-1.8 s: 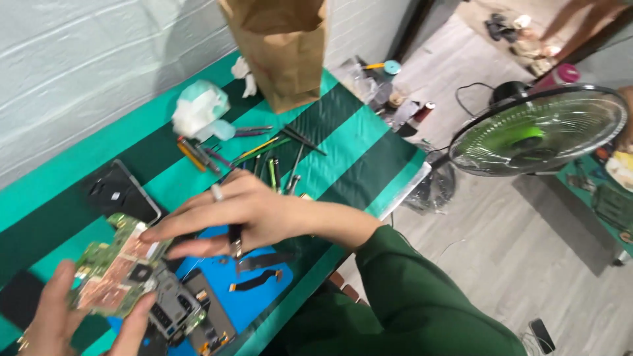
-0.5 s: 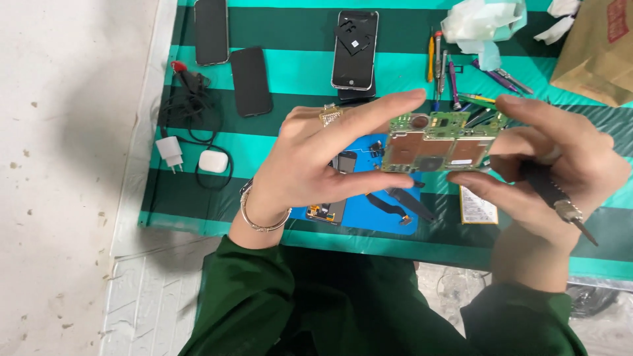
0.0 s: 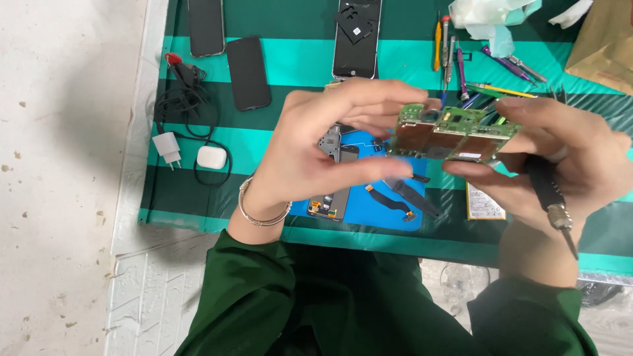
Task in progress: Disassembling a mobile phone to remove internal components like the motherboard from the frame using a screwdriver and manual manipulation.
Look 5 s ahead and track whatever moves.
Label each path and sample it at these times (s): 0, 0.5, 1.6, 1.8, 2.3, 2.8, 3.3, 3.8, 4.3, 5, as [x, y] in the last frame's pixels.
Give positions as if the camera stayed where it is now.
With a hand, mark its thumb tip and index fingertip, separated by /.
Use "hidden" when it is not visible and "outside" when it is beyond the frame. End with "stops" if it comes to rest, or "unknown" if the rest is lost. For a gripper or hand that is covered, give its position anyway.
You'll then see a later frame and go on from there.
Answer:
green phone motherboard: [453, 134] [446, 161] [445, 159] [456, 153] [471, 148] [468, 154] [455, 158] [459, 147] [443, 146] [438, 151]
black-handled screwdriver: [551, 203] [540, 217] [552, 216] [579, 206] [603, 200] [592, 208] [562, 192] [584, 183] [544, 136] [546, 140]
left hand: [409, 181]/[416, 98] [403, 154]/[419, 146] [410, 140]/[416, 132] [405, 152]/[423, 112] [428, 197]/[436, 131] [425, 209]/[427, 149] [408, 158]/[412, 141] [403, 161]/[414, 139] [429, 203]/[432, 102] [436, 190]/[433, 107]
right hand: [469, 177]/[511, 110] [443, 180]/[493, 130] [449, 189]/[488, 120] [460, 183]/[508, 107] [474, 181]/[530, 93] [471, 181]/[527, 94] [494, 186]/[460, 136] [502, 147]/[484, 178] [478, 139]/[483, 174] [490, 152]/[500, 191]

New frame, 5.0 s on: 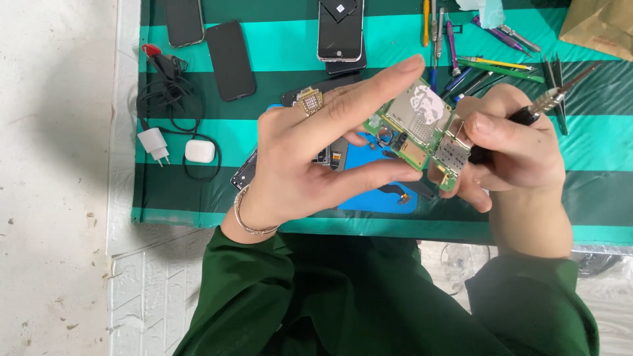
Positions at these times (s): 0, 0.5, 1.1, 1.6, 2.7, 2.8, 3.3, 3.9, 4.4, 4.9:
green phone motherboard: [420, 131] [434, 129] [440, 132] [439, 134] [440, 119] [438, 127] [443, 125] [456, 139] [453, 142] [438, 139]
black-handled screwdriver: [534, 111] [578, 149] [582, 175] [587, 184] [568, 231] [571, 233] [576, 237] [601, 246] [620, 244] [623, 223]
left hand: [419, 172]/[409, 82] [431, 189]/[418, 70] [433, 188]/[415, 90] [430, 188]/[413, 85] [429, 160]/[383, 87] [425, 167]/[378, 99] [433, 167]/[384, 99] [431, 170]/[440, 91] [423, 183]/[434, 93] [420, 183]/[405, 110]
right hand: [475, 128]/[488, 169] [501, 151]/[513, 180] [481, 182]/[470, 183] [479, 184]/[482, 195] [468, 173]/[497, 157] [468, 175]/[498, 156] [466, 170]/[505, 158] [484, 178]/[520, 147] [488, 183]/[511, 156] [485, 169]/[513, 143]

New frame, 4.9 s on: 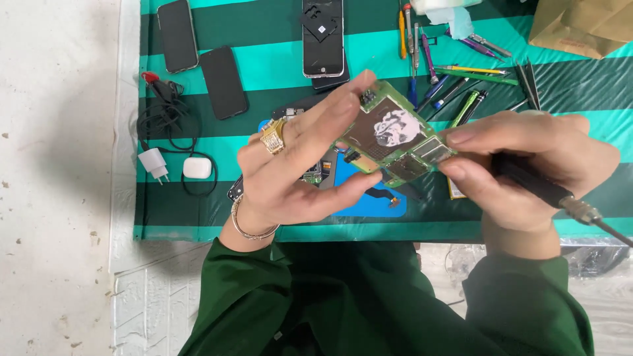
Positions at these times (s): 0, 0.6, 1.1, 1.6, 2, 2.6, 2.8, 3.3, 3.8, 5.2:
green phone motherboard: [394, 134] [371, 131] [379, 152] [385, 141] [386, 150] [395, 163] [394, 169] [396, 174] [390, 181] [369, 167]
black-handled screwdriver: [560, 197] [527, 191] [495, 234] [509, 198] [507, 197] [504, 208] [504, 220] [517, 218] [509, 221] [434, 214]
left hand: [381, 174]/[351, 107] [375, 149]/[353, 96] [387, 162]/[382, 138] [394, 164]/[370, 125] [398, 164]/[384, 132] [396, 175]/[393, 144] [390, 181]/[391, 161] [394, 186]/[392, 177] [397, 187]/[402, 156] [378, 174]/[375, 136]
right hand: [442, 160]/[464, 134] [424, 144]/[441, 114] [428, 158]/[446, 150] [415, 135]/[438, 124] [417, 131]/[440, 116] [426, 145]/[446, 140] [428, 159]/[456, 152] [432, 160]/[452, 145] [423, 172]/[449, 154] [384, 172]/[406, 138]

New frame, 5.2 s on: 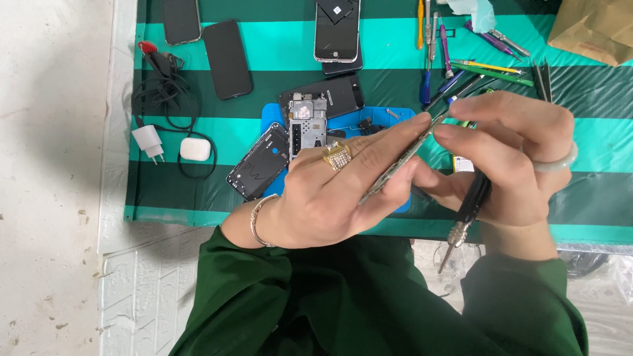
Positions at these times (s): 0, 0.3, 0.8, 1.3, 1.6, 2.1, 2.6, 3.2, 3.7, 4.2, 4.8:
green phone motherboard: [401, 160] [401, 161] [413, 158] [415, 153] [414, 152] [413, 150] [408, 136] [403, 136] [406, 130] [413, 122] [415, 122]
black-handled screwdriver: [467, 215] [464, 213] [474, 213] [480, 205] [478, 203] [481, 204] [510, 218] [504, 223] [510, 208] [485, 208] [474, 189]
left hand: [415, 168]/[415, 127] [414, 168]/[414, 126] [422, 168]/[418, 130] [421, 162]/[419, 123] [421, 162]/[417, 121] [418, 162]/[418, 122] [408, 153]/[408, 160] [404, 152]/[412, 168] [373, 148]/[391, 164] [373, 130]/[382, 162] [382, 144]/[364, 166]
right hand: [413, 166]/[444, 132] [410, 169]/[441, 138] [412, 176]/[445, 137] [413, 175]/[451, 130] [416, 175]/[453, 129] [416, 170]/[454, 133] [416, 179]/[496, 128] [409, 186]/[484, 129] [410, 172]/[477, 109] [411, 159]/[454, 115] [426, 127]/[447, 105]

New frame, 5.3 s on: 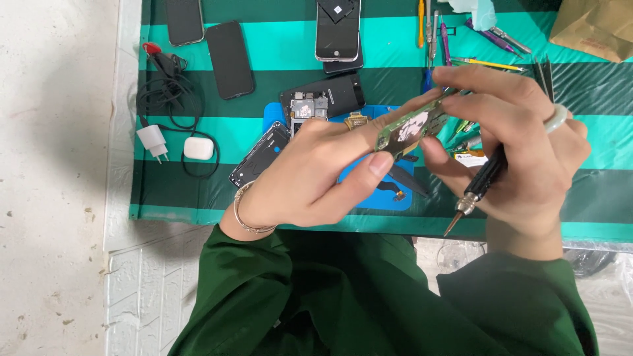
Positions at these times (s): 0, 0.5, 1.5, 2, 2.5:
green phone motherboard: [415, 127] [421, 129] [424, 130] [423, 130] [422, 145]
black-handled screwdriver: [477, 190] [472, 194] [474, 195] [482, 196] [485, 208]
left hand: [385, 159]/[417, 99] [391, 163]/[421, 102] [392, 156]/[429, 105] [388, 162]/[423, 103] [398, 179]/[437, 118]
right hand: [423, 126]/[450, 110] [429, 131]/[449, 112] [434, 129]/[464, 116] [434, 126]/[473, 113] [438, 131]/[466, 121]

